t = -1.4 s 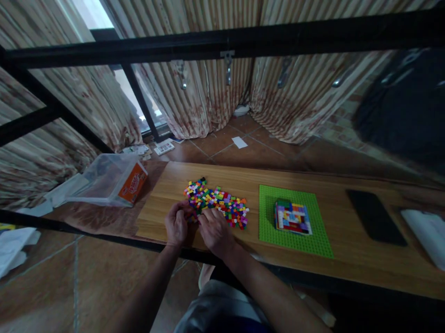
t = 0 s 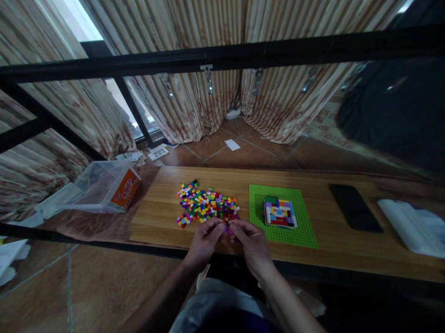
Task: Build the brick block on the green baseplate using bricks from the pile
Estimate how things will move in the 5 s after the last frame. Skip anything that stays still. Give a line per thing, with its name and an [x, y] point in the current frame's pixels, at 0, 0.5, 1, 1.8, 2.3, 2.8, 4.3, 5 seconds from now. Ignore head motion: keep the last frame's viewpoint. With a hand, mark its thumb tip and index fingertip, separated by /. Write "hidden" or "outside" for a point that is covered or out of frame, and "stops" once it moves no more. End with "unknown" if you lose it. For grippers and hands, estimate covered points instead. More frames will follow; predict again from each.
purple brick: [229, 228] [308, 229] [307, 220] [281, 208] [292, 207] [286, 204] hidden hidden
left hand: [225, 224]/[226, 229] [205, 223]/[206, 220] [205, 223]/[206, 218] [206, 223]/[207, 218] [206, 222]/[206, 218] [206, 223]/[206, 218] [203, 229]/[206, 222] [205, 227]/[206, 221]
right hand: [230, 225]/[229, 224] [316, 227]/[313, 224] [305, 218]/[307, 211] [288, 211]/[280, 211] [289, 206]/[291, 206] [285, 204]/[291, 204] [208, 224]/[205, 225] [214, 219]/[212, 220]

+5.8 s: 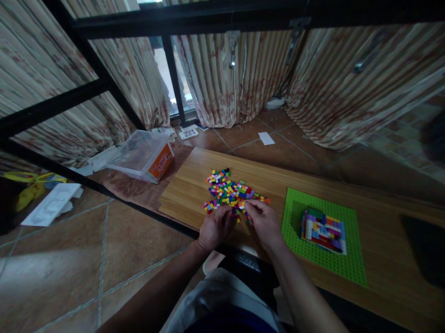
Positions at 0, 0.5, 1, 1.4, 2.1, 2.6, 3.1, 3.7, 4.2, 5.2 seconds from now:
small yellow brick: [241, 204] [233, 212] [233, 216] [259, 220] [359, 244] [338, 233] [337, 232] hidden hidden hidden
left hand: [230, 214]/[233, 211] [233, 218]/[236, 216] [231, 218]/[233, 218] [233, 216]/[234, 215] [236, 222]/[234, 211] [241, 232]/[239, 214] [241, 230]/[239, 215] [240, 229]/[239, 215] [241, 229]/[239, 214] [204, 213]/[206, 207]
right hand: [245, 203]/[242, 203] [236, 215]/[231, 209] [235, 215]/[231, 213] [259, 222]/[256, 215] [363, 247]/[360, 246] [343, 236]/[340, 233] [339, 234]/[338, 231] [344, 233]/[344, 229] [338, 228]/[339, 227] [361, 257]/[358, 255]

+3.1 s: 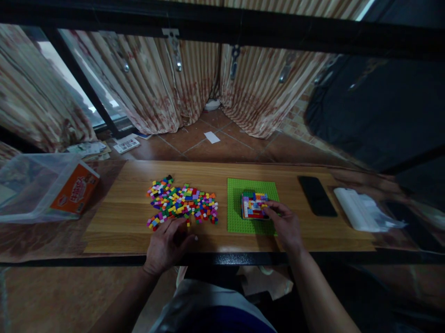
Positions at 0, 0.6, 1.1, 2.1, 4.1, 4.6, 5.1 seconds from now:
left hand: [192, 236]/[187, 222] [191, 235]/[187, 222] [192, 235]/[187, 221] [145, 235]/[148, 228] [157, 233]/[155, 222] [160, 229]/[160, 218] [170, 225]/[170, 214]
right hand: [264, 207]/[265, 204] [266, 205]/[268, 202] [263, 203]/[265, 201] [282, 218]/[281, 217] [280, 218]/[280, 220] [280, 217]/[278, 217] [273, 220]/[273, 216]

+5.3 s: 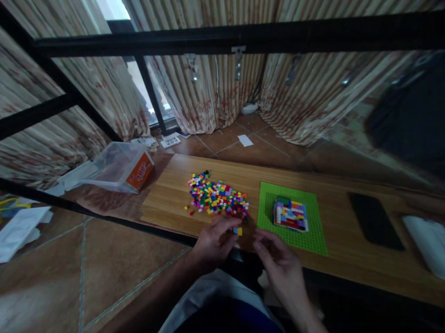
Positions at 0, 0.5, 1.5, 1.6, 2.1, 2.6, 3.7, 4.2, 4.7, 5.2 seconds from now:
yellow brick: [240, 231] [256, 251] [316, 223] [308, 218] [304, 214] [305, 215] hidden hidden hidden hidden
light blue brick: [235, 230] [250, 252] [232, 233] [230, 227] stops
left hand: [234, 233]/[241, 223] [257, 260]/[259, 242] [232, 235]/[237, 233] [231, 230]/[235, 228] [229, 226]/[233, 224] stops
right hand: [260, 242]/[260, 235] [255, 256]/[253, 254] [317, 225]/[316, 223] [311, 220]/[310, 219] [305, 218]/[305, 216] [306, 217]/[306, 215] [311, 212]/[304, 213] [302, 211]/[300, 211] [297, 208]/[298, 210] [264, 232]/[258, 228]

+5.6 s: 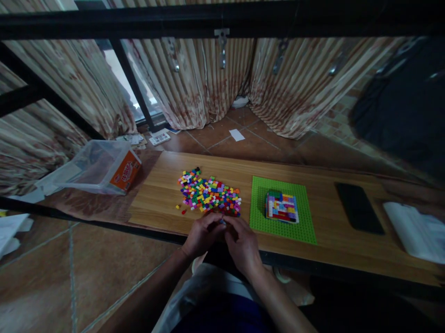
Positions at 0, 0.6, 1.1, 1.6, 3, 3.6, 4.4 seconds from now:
light blue brick: [223, 223] [248, 220] [306, 217] [314, 219] [277, 198] hidden hidden
left hand: [223, 227]/[225, 220] [222, 226]/[224, 220] [223, 227]/[224, 221] [222, 227]/[224, 221] [223, 227]/[224, 220] [223, 228]/[224, 221] [224, 232]/[226, 229]
right hand: [228, 230]/[221, 219] [248, 223]/[246, 222] [309, 217]/[310, 217] [316, 219]/[319, 221] [279, 199]/[279, 198] [276, 198]/[279, 195] [243, 216]/[240, 213]

